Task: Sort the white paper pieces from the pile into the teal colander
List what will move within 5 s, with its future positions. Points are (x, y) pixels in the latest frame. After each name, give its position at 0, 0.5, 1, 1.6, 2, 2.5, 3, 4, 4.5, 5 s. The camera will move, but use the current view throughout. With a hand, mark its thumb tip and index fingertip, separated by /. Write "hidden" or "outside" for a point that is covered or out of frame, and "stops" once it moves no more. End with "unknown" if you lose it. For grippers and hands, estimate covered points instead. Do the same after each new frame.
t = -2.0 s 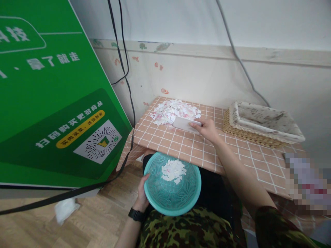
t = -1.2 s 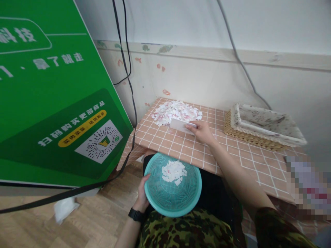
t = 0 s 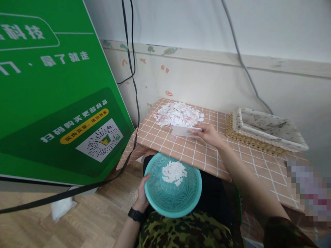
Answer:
white plastic scraper card: (186, 132) (182, 137) (195, 139) (220, 125) (216, 125) (206, 129) (199, 129) (195, 129) (196, 129) (196, 132)
right hand: (192, 131)/(190, 132) (187, 143)/(182, 139) (201, 138)/(199, 138) (226, 128)/(223, 126) (223, 129)/(221, 127) (212, 127)/(211, 128) (204, 129)/(202, 130) (201, 126)/(198, 127) stops

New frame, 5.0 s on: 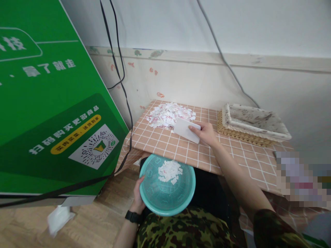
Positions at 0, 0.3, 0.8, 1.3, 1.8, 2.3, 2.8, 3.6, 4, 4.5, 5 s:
right hand: (192, 126)/(190, 125) (192, 127)/(190, 126) (193, 126)/(192, 126) (191, 127)/(190, 127) (191, 129)/(191, 131) stops

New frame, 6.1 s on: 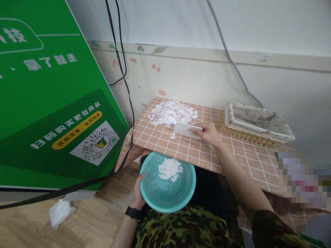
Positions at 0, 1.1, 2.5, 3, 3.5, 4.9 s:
teal plastic colander: (168, 182) (167, 183) (173, 186) (177, 187) (182, 190) (187, 193)
white plastic scraper card: (188, 130) (181, 159) (182, 124) (183, 131) (164, 143) (188, 123)
left hand: (145, 174)/(150, 172) (144, 174)/(148, 172) (152, 176)/(156, 175) (154, 176)/(159, 174) (158, 176)/(163, 175) (162, 176)/(168, 177)
right hand: (192, 130)/(191, 130) (190, 161)/(182, 157) (187, 126)/(185, 125) (189, 130)/(186, 131) (172, 154)/(165, 146) (193, 125)/(191, 122)

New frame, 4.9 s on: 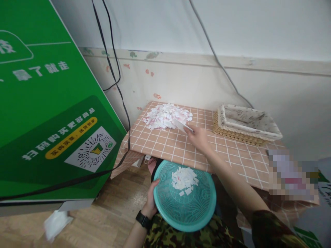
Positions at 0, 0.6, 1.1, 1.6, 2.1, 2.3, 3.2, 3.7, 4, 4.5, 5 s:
teal plastic colander: (185, 196) (184, 194) (183, 194) (181, 193) (175, 189) (173, 188) stops
white plastic scraper card: (183, 126) (189, 128) (188, 130) (187, 133) (186, 133) (184, 133) (184, 141) (181, 124) (180, 126) (182, 127) (185, 132)
left hand: (160, 180)/(165, 180) (159, 179)/(165, 179) (158, 180)/(164, 180) (157, 180)/(162, 180) (151, 180)/(157, 179) (150, 179)/(155, 178) stops
right hand: (188, 128)/(185, 126) (194, 125)/(192, 125) (192, 126)/(190, 125) (191, 130)/(191, 131) (190, 130)/(190, 133) (189, 132)/(187, 133) (192, 150)/(187, 143) (186, 128)/(184, 125) (184, 125)/(182, 124) (186, 125)/(185, 124) (190, 129)/(188, 129)

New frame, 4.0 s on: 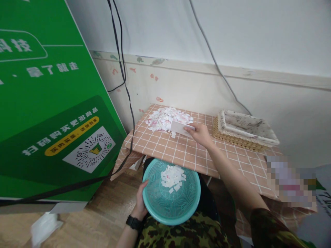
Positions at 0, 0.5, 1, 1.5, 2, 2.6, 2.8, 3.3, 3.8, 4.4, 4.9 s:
teal plastic colander: (171, 192) (171, 192) (171, 192) (171, 192) (167, 191) (164, 192) (165, 192) (164, 192) (165, 192) (161, 192) (162, 190)
white plastic scraper card: (182, 128) (184, 130) (186, 135) (185, 138) (187, 138) (185, 137) (183, 139) (185, 139) (185, 143) (183, 151) (186, 145)
small clump of white paper pieces: (173, 134) (173, 136) (172, 140) (171, 140) (171, 144) (169, 147) (169, 147) (169, 147) (169, 147) (167, 151) (167, 147)
left hand: (149, 182)/(153, 181) (150, 182)/(153, 181) (150, 182)/(153, 181) (149, 182)/(152, 181) (146, 181)/(150, 179) (143, 178)/(146, 176) (143, 178)/(146, 176) (142, 178)/(147, 176) (142, 178)/(146, 177) (138, 178)/(142, 175) (138, 178)/(142, 175)
right hand: (186, 128)/(184, 127) (188, 128)/(187, 127) (191, 132)/(190, 132) (189, 136)/(188, 138) (192, 138)/(190, 140) (190, 137)/(188, 139) (188, 138)/(186, 140) (189, 138)/(188, 141) (191, 141)/(189, 143) (189, 147)/(190, 153) (192, 143)/(190, 145)

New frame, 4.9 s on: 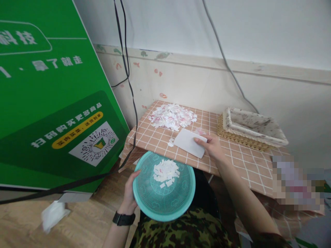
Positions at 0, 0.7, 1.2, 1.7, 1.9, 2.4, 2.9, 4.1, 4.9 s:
teal plastic colander: (164, 186) (163, 186) (163, 187) (163, 187) (163, 186) (163, 186) (164, 187) (173, 189) (173, 189)
white plastic scraper card: (190, 143) (184, 141) (184, 144) (180, 150) (191, 138) (184, 138) (185, 137) (184, 128) (188, 130)
small clump of white paper pieces: (171, 143) (168, 148) (167, 150) (170, 145) (171, 143) (170, 145) hidden hidden hidden
left hand: (141, 173)/(144, 170) (141, 172)/(145, 171) (141, 172)/(145, 171) (141, 171)/(145, 169) (141, 172)/(144, 170) (141, 172)/(145, 170) (142, 172)/(145, 171) (152, 176)/(156, 176) (151, 176)/(155, 176)
right hand: (196, 141)/(194, 143) (190, 139)/(190, 143) (191, 141)/(192, 146) (187, 145)/(186, 147) (196, 136)/(194, 136) (190, 135)/(189, 138) (193, 135)/(191, 137) (190, 125)/(188, 128) (193, 127)/(191, 128)

